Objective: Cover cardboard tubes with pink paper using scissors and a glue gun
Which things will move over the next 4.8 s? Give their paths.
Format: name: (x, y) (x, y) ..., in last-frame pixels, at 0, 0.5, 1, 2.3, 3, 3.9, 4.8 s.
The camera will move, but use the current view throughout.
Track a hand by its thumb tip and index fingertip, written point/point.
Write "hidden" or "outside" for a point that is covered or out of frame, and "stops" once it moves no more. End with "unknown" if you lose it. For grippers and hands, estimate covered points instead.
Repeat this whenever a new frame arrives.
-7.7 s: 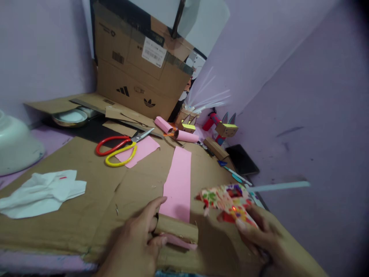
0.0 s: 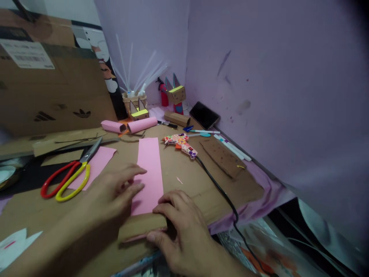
brown cardboard tube: (143, 227) (141, 220) (140, 216) (147, 204) (146, 198) stops
long pink paper strip: (149, 175) (148, 172) (152, 171) (152, 168) (150, 165) (148, 168) (146, 168)
left hand: (141, 185)/(144, 178) (139, 224)/(143, 215) (136, 218)/(135, 205) (137, 194)/(137, 187) (141, 204)/(148, 193) (122, 193)/(127, 172) unknown
right hand: (147, 238)/(151, 215) (149, 231)/(153, 206) (166, 186)/(155, 180) (155, 218)/(151, 201) (161, 201)/(152, 193) (158, 209)/(153, 192) (154, 210)/(154, 191)

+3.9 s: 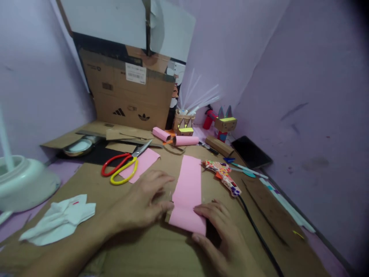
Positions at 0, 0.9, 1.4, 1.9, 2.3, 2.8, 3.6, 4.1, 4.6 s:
brown cardboard tube: (186, 219) (185, 218) (185, 218) (185, 219) (187, 223) (183, 249) (182, 259) (184, 253) (186, 257)
long pink paper strip: (189, 185) (187, 184) (187, 184) (187, 184) (187, 184) (183, 195) stops
short pink paper piece: (142, 163) (148, 169) (152, 174) (161, 170) (169, 206) (147, 181) (158, 187) (157, 187) (155, 202)
right hand: (194, 234)/(194, 213) (192, 234)/(195, 212) (192, 234)/(195, 212) (192, 235)/(193, 213) (194, 240)/(196, 210) (192, 271)/(196, 245) outside/(192, 247) (195, 271)/(192, 243) (198, 276)/(196, 250)

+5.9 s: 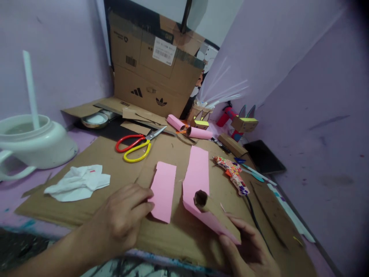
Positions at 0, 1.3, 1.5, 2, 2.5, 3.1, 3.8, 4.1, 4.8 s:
brown cardboard tube: (217, 218) (192, 240) (192, 240) (193, 241) (191, 243) (198, 256) (199, 256) (198, 253) (205, 231)
long pink paper strip: (197, 181) (194, 185) (194, 185) (194, 185) (195, 186) (202, 181) (201, 171) (197, 177) (197, 175)
short pink paper piece: (163, 192) (169, 206) (169, 207) (170, 205) (158, 203) (177, 206) (199, 204) (189, 208) (183, 198)
left hand: (140, 206)/(157, 207) (146, 228)/(162, 229) (152, 228)/(164, 228) (158, 209)/(152, 217) (142, 194)/(139, 206) (162, 189)/(161, 191) (175, 194)/(181, 195) (174, 204)/(177, 201) (171, 199)/(170, 205)
right hand: (220, 235)/(227, 223) (201, 258)/(204, 239) (201, 261)/(205, 240) (201, 259)/(205, 240) (201, 261)/(205, 244) (202, 267)/(201, 252) (200, 266)/(199, 253) (204, 266)/(205, 248) (207, 245)/(210, 221)

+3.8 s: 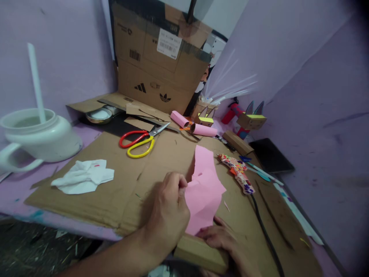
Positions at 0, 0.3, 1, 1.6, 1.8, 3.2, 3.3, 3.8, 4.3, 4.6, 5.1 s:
brown cardboard tube: (201, 253) (201, 250) (208, 228) (208, 223) (206, 221) (208, 219) (208, 220) (207, 220) (206, 219) (206, 221) (205, 227)
long pink paper strip: (205, 168) (201, 174) (200, 172) (197, 175) (198, 172) (196, 173) (195, 174) (195, 174) (197, 173) (199, 172) (218, 183)
short pink paper piece: (202, 201) (192, 205) (186, 195) (182, 197) (181, 192) (182, 196) (182, 196) (181, 199) (180, 199) (183, 194) (187, 194)
left hand: (178, 191)/(184, 191) (176, 201)/(180, 197) (174, 195)/(173, 202) (176, 190)/(175, 199) (172, 191)/(171, 186) (179, 228)/(180, 245) (180, 229)/(181, 246) (178, 239)/(184, 246) (170, 242)/(181, 235) (160, 217)/(177, 209) (160, 223)/(177, 225)
right hand: (202, 263)/(202, 250) (207, 263)/(208, 245) (210, 242)/(213, 218) (210, 239)/(212, 215) (209, 236)/(211, 214) (211, 230)/(213, 214) (212, 229)/(213, 214) (211, 231)/(211, 214) (210, 230)/(210, 213) (210, 232)/(210, 215) (212, 241)/(214, 215)

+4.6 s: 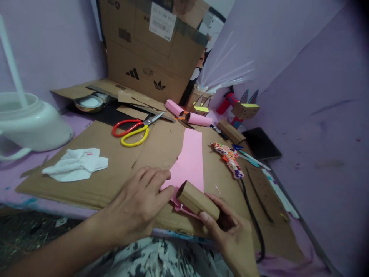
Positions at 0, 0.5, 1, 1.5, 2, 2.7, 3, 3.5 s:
brown cardboard tube: (198, 202) (197, 207) (195, 212) (192, 215) (192, 217) (195, 218) stops
long pink paper strip: (191, 158) (209, 166) (209, 166) (209, 166) (209, 166) (209, 166) (209, 166) (206, 168)
short pink paper piece: (176, 178) (181, 179) (180, 181) (184, 183) (184, 182) (181, 180) (182, 180) (178, 180)
left hand: (154, 199)/(170, 192) (154, 205)/(171, 206) (161, 210)/(172, 217) (170, 219)/(179, 206) (175, 215)/(189, 206) (170, 217)/(188, 208) (169, 218)/(187, 208) (162, 217)/(182, 203)
right hand: (201, 210)/(202, 197) (202, 218)/(205, 196) (190, 232)/(200, 201) (188, 228)/(193, 206) (188, 229)/(193, 207) (195, 231)/(198, 209) (199, 251)/(205, 208) (201, 231)/(206, 209)

